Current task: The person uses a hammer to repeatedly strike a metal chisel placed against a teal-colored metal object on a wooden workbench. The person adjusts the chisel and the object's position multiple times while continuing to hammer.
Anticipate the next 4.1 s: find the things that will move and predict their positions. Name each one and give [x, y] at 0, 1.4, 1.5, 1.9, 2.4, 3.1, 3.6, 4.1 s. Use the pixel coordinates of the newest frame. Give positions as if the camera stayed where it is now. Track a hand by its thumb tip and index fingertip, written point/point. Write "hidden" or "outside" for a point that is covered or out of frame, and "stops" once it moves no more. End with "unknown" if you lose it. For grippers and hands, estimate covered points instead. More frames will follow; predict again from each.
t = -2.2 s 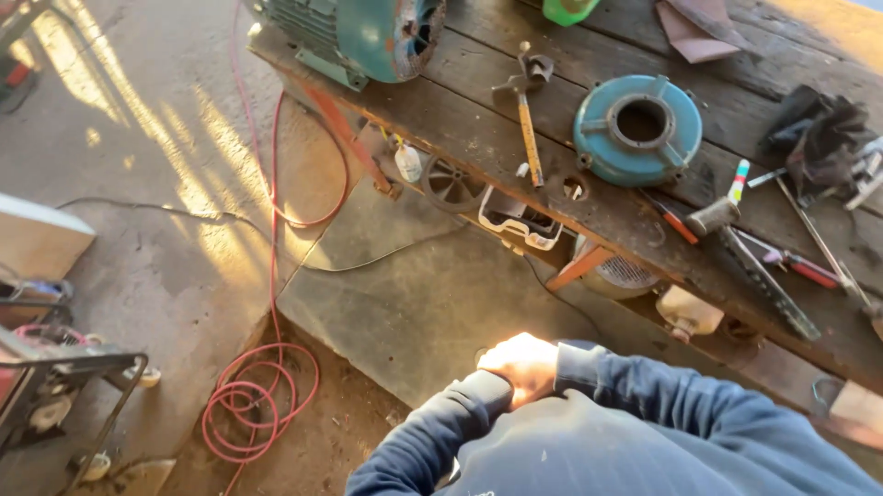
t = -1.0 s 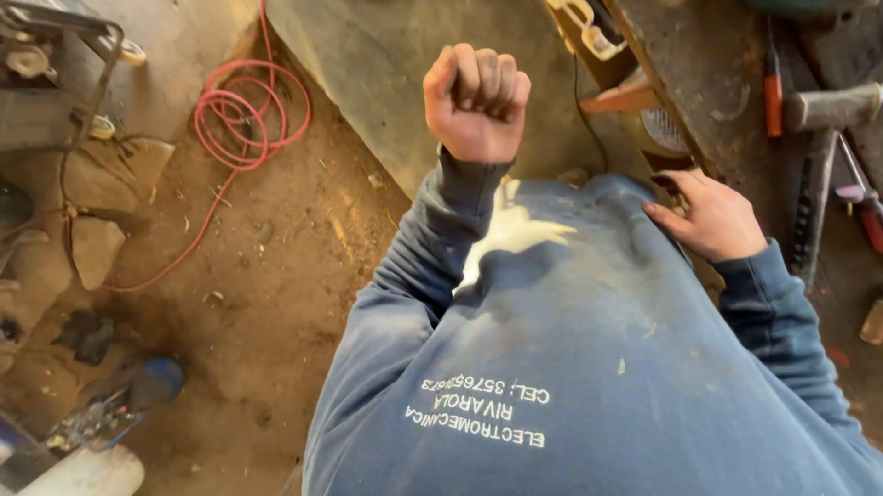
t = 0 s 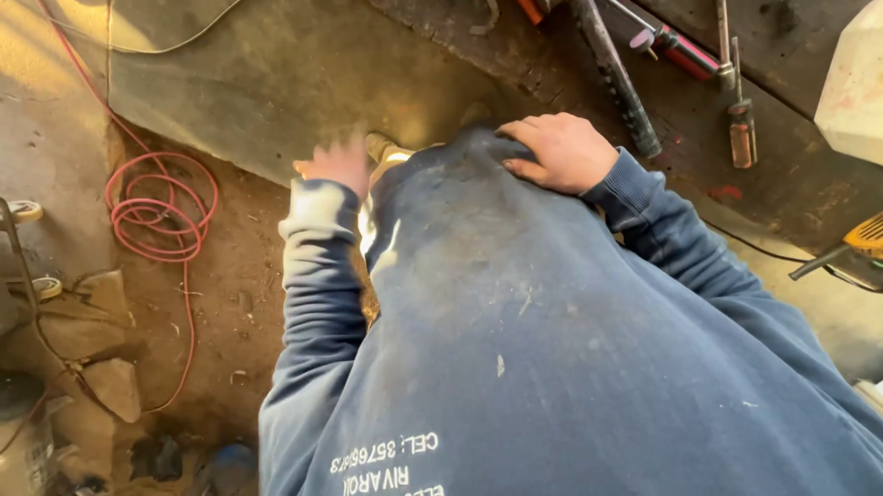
left hand: [322, 159]/[339, 121] [414, 195]/[466, 208] [395, 190]/[457, 204] [363, 190]/[432, 198] [419, 197]/[445, 177] [475, 199]/[487, 173] [508, 200]/[518, 187] [490, 203]/[492, 199]

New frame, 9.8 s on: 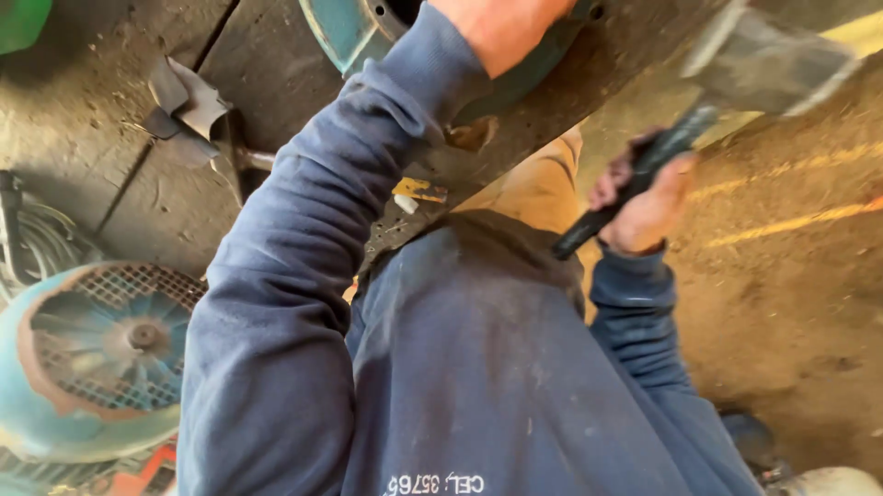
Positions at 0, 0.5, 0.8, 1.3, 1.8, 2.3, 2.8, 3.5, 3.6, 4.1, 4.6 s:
teal round metal motor end cover: hidden [372, 29] [349, 34] [346, 35] [349, 20] [334, 25] [346, 25] [338, 15] [334, 12] [337, 8] [333, 19]
black-handled club hammer: [704, 117] [643, 144] [602, 148] [564, 134] [680, 235] [688, 200] [712, 216] [688, 212] [671, 199] [739, 196] [633, 137]
orange-handled chisel: hidden [538, 40] [514, 58] [495, 58] [491, 47] [470, 36] [484, 37] [470, 29] [471, 15] stops
right hand: [699, 162]/[649, 143] [614, 196]/[574, 169] [575, 199]/[552, 166] [534, 186]/[518, 163] [721, 259]/[664, 207] [676, 238]/[623, 214] [725, 241]/[666, 215] [682, 248]/[633, 219] [665, 240]/[620, 216] [750, 228]/[697, 199] [630, 179]/[593, 178]

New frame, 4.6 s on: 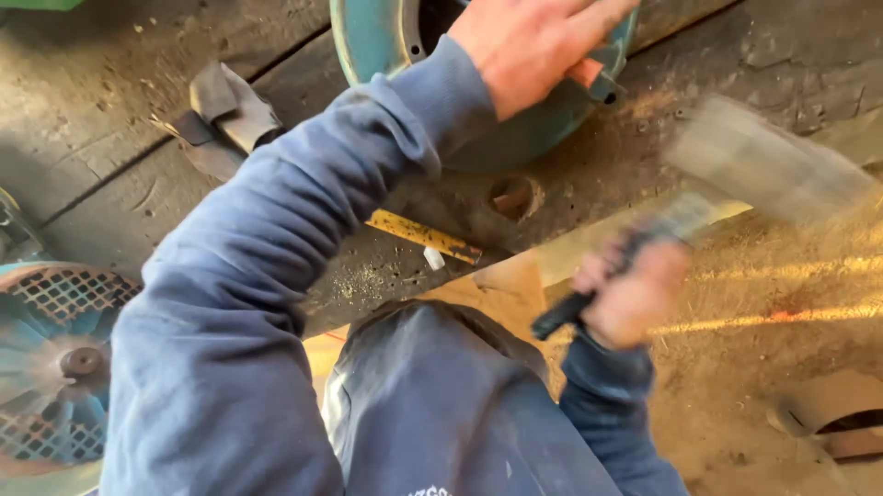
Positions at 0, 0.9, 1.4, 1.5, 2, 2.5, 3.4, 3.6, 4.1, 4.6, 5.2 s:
teal round metal motor end cover: [458, 39] [502, 19] [510, 15] [496, 18] [502, 18] [482, 28] [479, 14] [474, 15] outside [459, 37] [561, 95]
black-handled club hammer: [690, 215] [789, 171] [740, 201] [630, 178] [780, 224] [625, 170] [761, 199] outside [862, 224] [825, 165] [847, 140]
orange-handled chisel: [596, 77] [599, 75] [608, 73] [590, 68] [597, 69] [577, 53] [573, 51] [569, 48] [565, 46] [553, 55] [601, 193]
left hand: [589, 66]/[630, 9] [616, 72]/[620, 19] [619, 77]/[635, 6] [612, 78]/[630, 2] [608, 74]/[616, 15] [593, 62]/[608, 2] [585, 47]/outside [582, 48]/outside [585, 57]/outside [580, 38]/[481, 8] [629, 190]/[595, 137]
right hand: [685, 250]/[639, 245] [795, 206]/[732, 198] [750, 234]/[702, 203] [668, 226]/[637, 210] [776, 254]/[721, 229] [617, 210]/[594, 203] [755, 227]/[708, 213] outside/[810, 191] [841, 262]/[773, 232] [829, 195]/[805, 214] [843, 173]/[834, 189]

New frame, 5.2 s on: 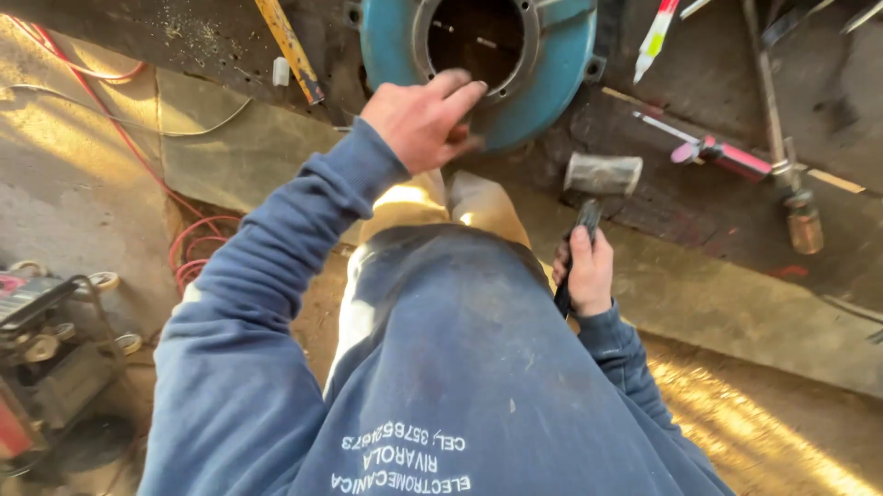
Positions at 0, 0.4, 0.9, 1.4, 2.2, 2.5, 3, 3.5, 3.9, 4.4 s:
teal round metal motor end cover: [477, 44] [434, 35] [432, 65] [428, 67] [451, 55] [454, 56] [468, 49] [463, 43] [464, 46] [473, 40]
black-handled club hammer: [590, 214] [544, 211] [552, 217] [512, 257] [491, 226] [487, 229] [486, 280] [470, 271] [466, 270] [443, 203]
orange-handled chisel: [459, 134] [440, 54] [460, 98] [479, 138] [465, 38] [467, 38] [473, 36] [469, 24] stops
left hand: [476, 146]/[480, 87] [473, 147]/[477, 143] [483, 138]/[481, 131] [485, 118]/[503, 115] [489, 129]/[525, 128] [487, 126]/[524, 124] [503, 125]/[540, 119] [500, 108]/[539, 107] [499, 111]/[540, 112] [507, 115]/[556, 104]
right hand: [579, 230]/[570, 241] [536, 222]/[516, 227] [542, 230]/[518, 230] [477, 252]/[485, 245] [459, 224]/[463, 218] [457, 226]/[461, 220] [476, 286]/[469, 255] [459, 286]/[443, 259] [456, 280]/[442, 258] [421, 244]/[444, 222]

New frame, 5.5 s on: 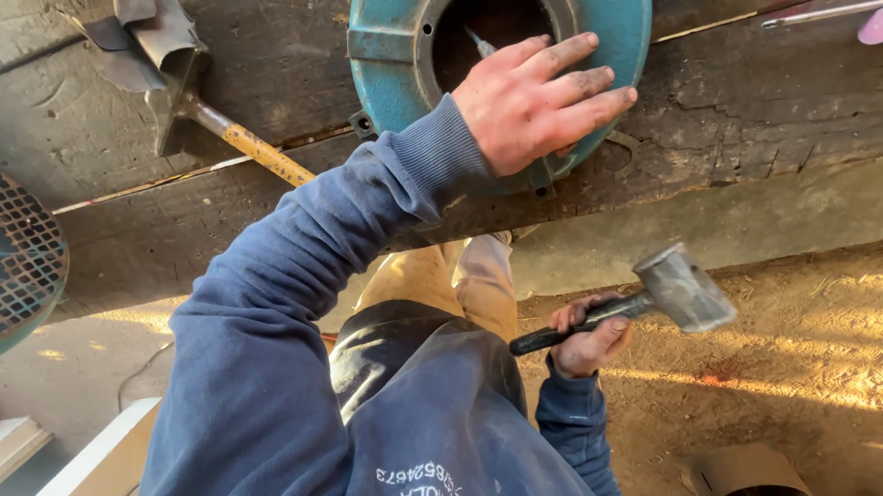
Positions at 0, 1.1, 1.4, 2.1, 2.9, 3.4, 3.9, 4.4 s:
teal round metal motor end cover: [497, 58] [494, 60] [493, 58] [506, 60] [505, 81] [496, 67] [495, 52] [486, 48]
black-handled club hammer: [632, 306] [629, 303] [621, 308] [637, 263] [669, 242] [677, 234] [583, 234] [631, 266]
orange-handled chisel: [487, 50] [484, 50] [483, 54] [490, 69] [481, 66] [473, 64] [483, 72] [471, 48]
left hand: [579, 128]/[632, 88] [572, 128]/[627, 94] [568, 134]/[625, 94] [574, 118]/[616, 91] [556, 109]/[593, 87] [553, 111]/[593, 85] [574, 106]/[619, 71] [563, 102]/[605, 69]
right hand: [624, 323]/[604, 296] [621, 324]/[604, 296] [616, 326]/[600, 282] [640, 278]/[605, 266] [672, 265]/[639, 251] [674, 257]/[644, 244] [596, 267]/[599, 247] [621, 296]/[588, 274]

